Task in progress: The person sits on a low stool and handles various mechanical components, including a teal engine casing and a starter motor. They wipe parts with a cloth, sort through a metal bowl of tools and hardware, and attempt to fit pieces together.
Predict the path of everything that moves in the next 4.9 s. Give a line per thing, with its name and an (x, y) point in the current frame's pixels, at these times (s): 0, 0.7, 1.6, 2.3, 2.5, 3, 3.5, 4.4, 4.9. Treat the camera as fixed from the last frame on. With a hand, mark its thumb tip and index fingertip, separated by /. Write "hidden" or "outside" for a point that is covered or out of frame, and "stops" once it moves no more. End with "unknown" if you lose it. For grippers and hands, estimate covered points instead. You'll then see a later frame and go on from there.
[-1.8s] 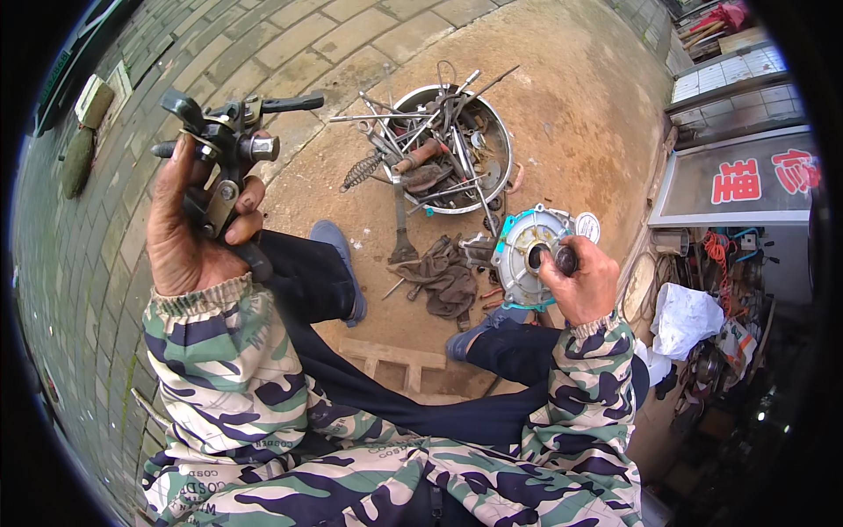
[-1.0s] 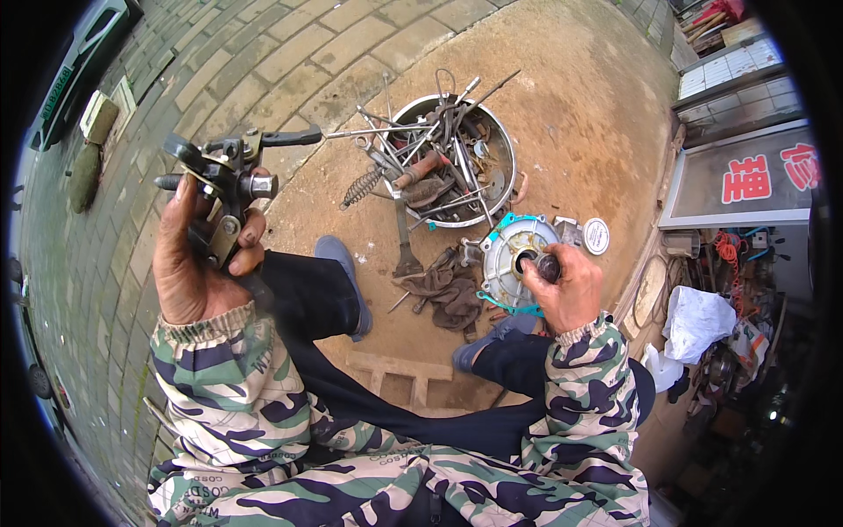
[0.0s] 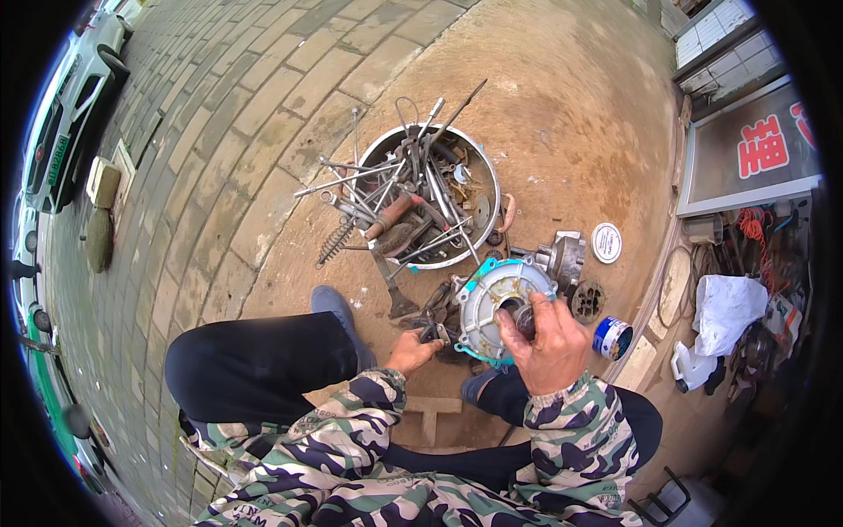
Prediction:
teal-edged casing with axle shaft: (506, 310) (508, 305) (520, 302) (516, 303) (517, 301) (511, 296) (493, 309) (489, 291) (486, 285)
left hand: (441, 340)/(438, 343) (449, 215)/(450, 193) (406, 211)/(425, 193) (353, 266)/(355, 229) (386, 297)/(379, 271) (447, 327)/(440, 281) (446, 311)/(448, 280) (441, 291)/(442, 261) (429, 280)/(430, 253)
right hand: (502, 317)/(534, 296) (490, 325)/(518, 305) (494, 328)/(521, 308) (497, 323)/(529, 296) (496, 318)/(535, 289) (512, 315)/(531, 275) (492, 344)/(512, 293) (556, 279)/(567, 258) (554, 286)/(560, 277)

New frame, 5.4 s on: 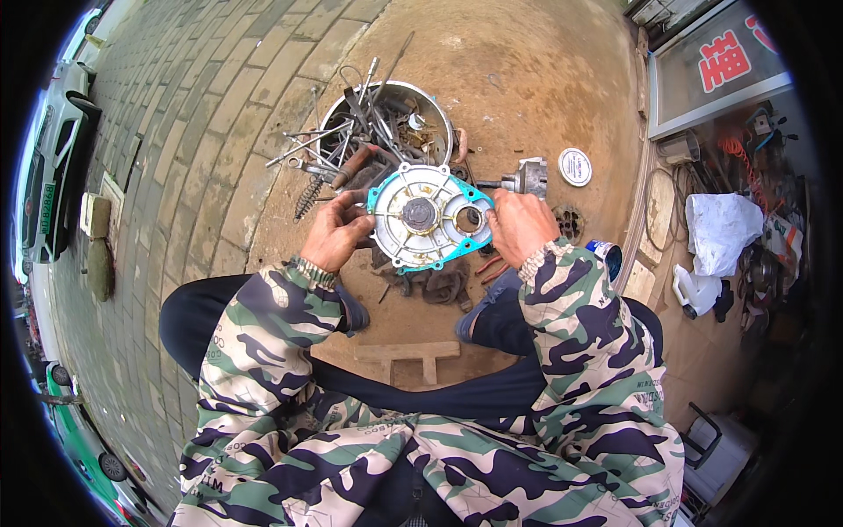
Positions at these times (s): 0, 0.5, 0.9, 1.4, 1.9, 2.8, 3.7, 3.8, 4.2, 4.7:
teal-edged casing with axle shaft: (427, 216) (421, 223) (420, 218) (423, 228) (416, 221) (425, 223) (421, 220) (408, 221) (384, 229) (379, 226)
grey gear housing with shaft: (528, 179) (528, 179) (528, 179) (528, 179) (528, 179) (528, 179) (528, 179) (528, 179) (542, 188) (510, 178)
dirty brown rag: (437, 283) (437, 283) (437, 283) (437, 283) (432, 292) (421, 310) (446, 287) stops
left hand: (373, 218)/(372, 196) (369, 215)/(372, 194) (383, 217)/(366, 173) (409, 253)/(404, 218) (400, 243)/(390, 210) (413, 235)/(399, 208) (405, 227)/(393, 202) (391, 232)/(379, 207) (367, 236)/(355, 212) (362, 234)/(353, 210)
right hand: (490, 211)/(500, 209) (485, 226)/(498, 227) (479, 221)/(489, 224) (476, 234)/(491, 240) (458, 283)/(463, 260) (417, 307)/(420, 302) (502, 231)/(496, 237) (539, 215)/(510, 226) (536, 207)/(520, 202) (484, 206)/(499, 206)

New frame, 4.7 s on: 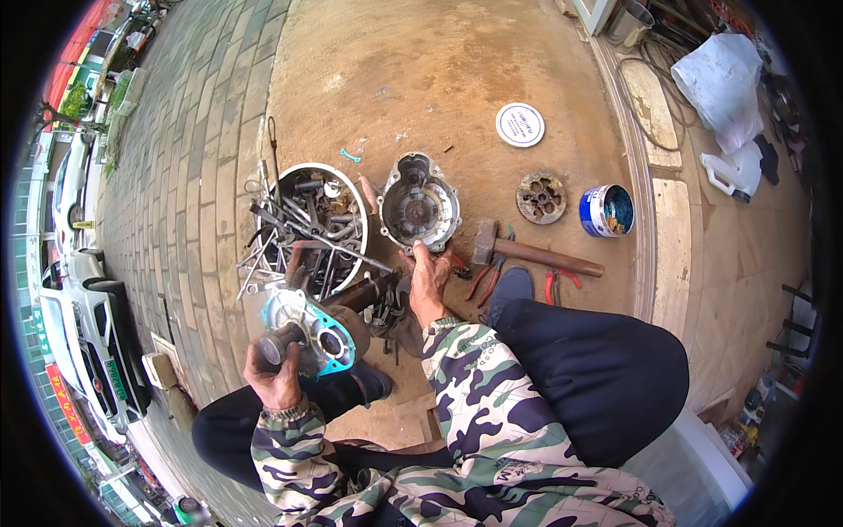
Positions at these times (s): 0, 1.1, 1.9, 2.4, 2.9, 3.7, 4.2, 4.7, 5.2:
grey gear housing with shaft: (419, 206) (420, 195) (505, 188) (480, 227) (459, 209) (439, 195) (411, 178) (402, 194) (402, 194)
left hand: (294, 346)/(277, 331) (302, 346)/(283, 332) (311, 348)/(290, 333) (311, 342)/(295, 329) (311, 340)/(296, 329) (315, 342)/(298, 330) (309, 341)/(296, 329) (305, 344)/(287, 331) (305, 345)/(287, 333)
right hand: (418, 242)/(443, 227) (434, 225)/(444, 213) (523, 209)/(483, 201) (504, 216)/(465, 221) (497, 213)/(449, 213) (499, 210)/(455, 200) (501, 201)/(468, 192) (458, 205)/(455, 210) (456, 204)/(455, 200)

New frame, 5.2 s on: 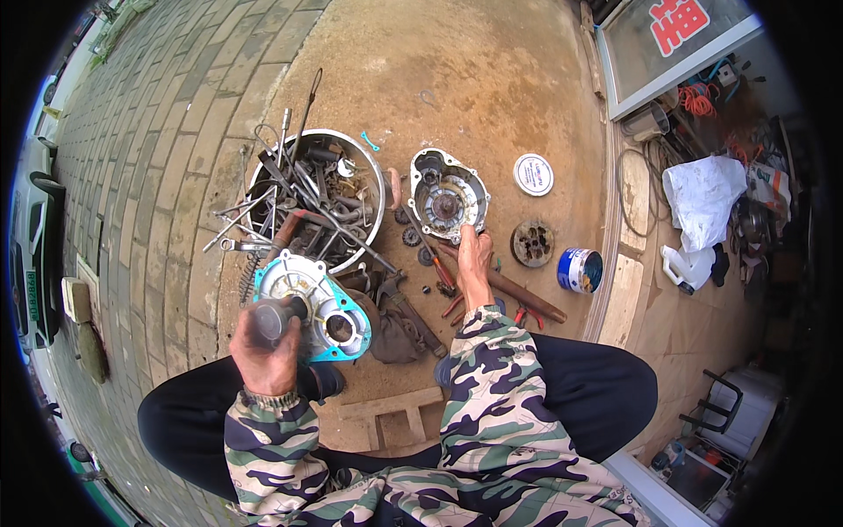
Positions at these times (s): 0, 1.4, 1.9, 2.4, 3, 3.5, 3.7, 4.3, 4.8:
teal-edged casing with axle shaft: (310, 308) (329, 324) (341, 330) (335, 328) (330, 326) (327, 325) stops
grey gear housing with shaft: (447, 198) (474, 193) (489, 186) stops
L-shaped silver socket wrench: hidden (310, 197) (310, 197) (313, 192) (338, 155) (340, 160) stops
dark T-handle wrench: (361, 245) (361, 245) (361, 245) (361, 245) (361, 245) (361, 245) (361, 245) (342, 219) (392, 183)
left hand: (296, 322)/(278, 303) (329, 346)/(312, 327) (343, 363)/(334, 331) (337, 364)/(328, 332) (333, 365)/(323, 331) (332, 362)/(320, 327) (330, 361)/(318, 327) stops
right hand: (466, 223)/(461, 218) (504, 191)/(490, 210) (406, 217)/(410, 213) (358, 222)/(355, 210) (368, 158)/(372, 164) (368, 167)/(375, 171) (378, 168)/(383, 173) (336, 231)/(345, 215) (369, 174)/(377, 178)

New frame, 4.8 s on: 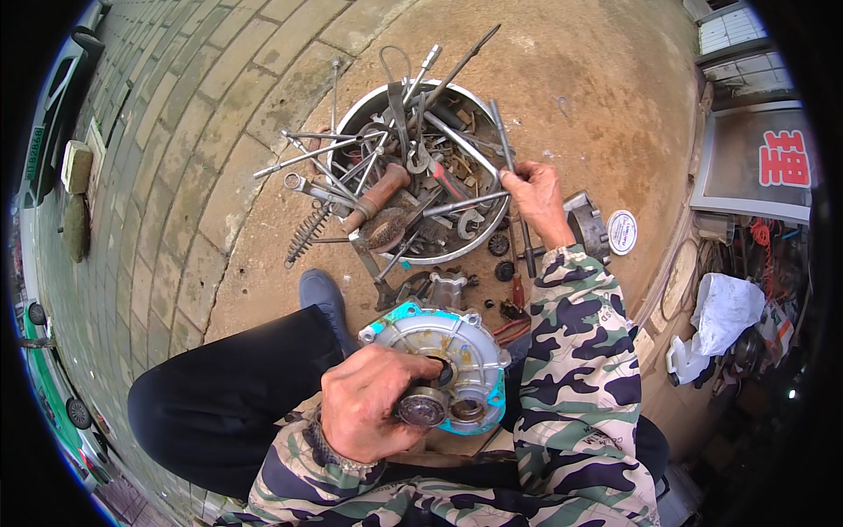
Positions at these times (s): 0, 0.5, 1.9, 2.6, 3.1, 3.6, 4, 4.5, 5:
teal-edged casing with axle shaft: (439, 365) (441, 367) (448, 363) (439, 356) (432, 341) (449, 331) (435, 329) (427, 315) (419, 310)
dark T-handle wrench: (512, 188) (535, 163) (472, 187) (479, 197) stops
red wire cup brush tool: hidden hidden (485, 108) (510, 127) stops
left hand: (424, 404)/(431, 371) (428, 406)/(432, 373) (427, 405)/(431, 370) (419, 394)/(418, 362) (417, 374)/(412, 350) (429, 339)/(417, 315) (422, 330)/(411, 303) (410, 332)/(394, 304) (411, 343)/(392, 321)
right hand: (502, 173)/(502, 178) (529, 144)/(530, 166) (475, 154)/(486, 156) (437, 228)/(442, 215) (475, 222)/(489, 215) (544, 314)/(536, 307) (575, 328)/(575, 326) (444, 330)/(448, 318) (381, 322)/(380, 308)

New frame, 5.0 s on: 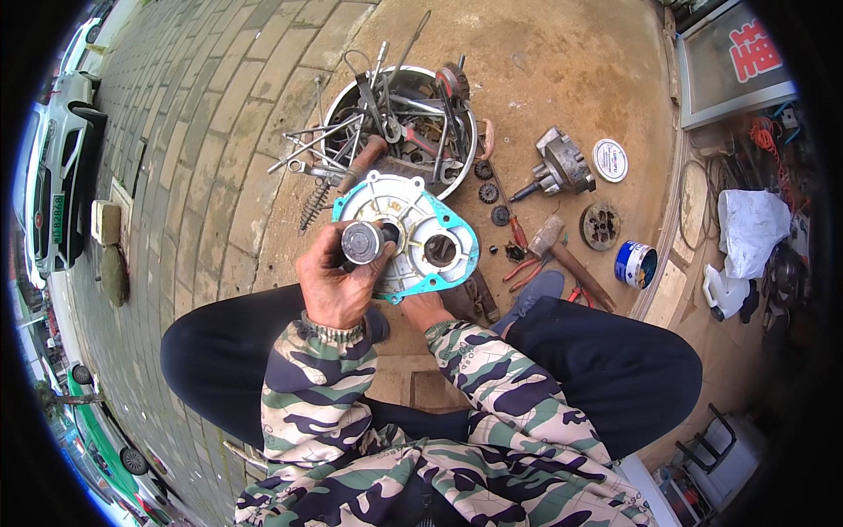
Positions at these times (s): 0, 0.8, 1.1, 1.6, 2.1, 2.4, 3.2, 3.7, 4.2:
teal-edged casing with axle shaft: (404, 237) (414, 261) (429, 276) (452, 274) (464, 272) (480, 272) (461, 259) stops
left hand: (390, 249)/(370, 230) (406, 277)/(378, 257) (427, 304)/(414, 285) (441, 310)/(412, 293) (457, 314)/(442, 297) (400, 267)/(401, 266) (430, 197)/(427, 185) (335, 182)/(320, 177) (421, 183)/(392, 139)
right hand: (400, 293)/(398, 281) (460, 256)/(455, 263) (448, 237)/(426, 242) (498, 196)/(484, 198) (494, 191)/(519, 180) (509, 209)/(527, 199) (596, 225)/(601, 175) (584, 235)/(586, 186) (569, 238)/(566, 189)

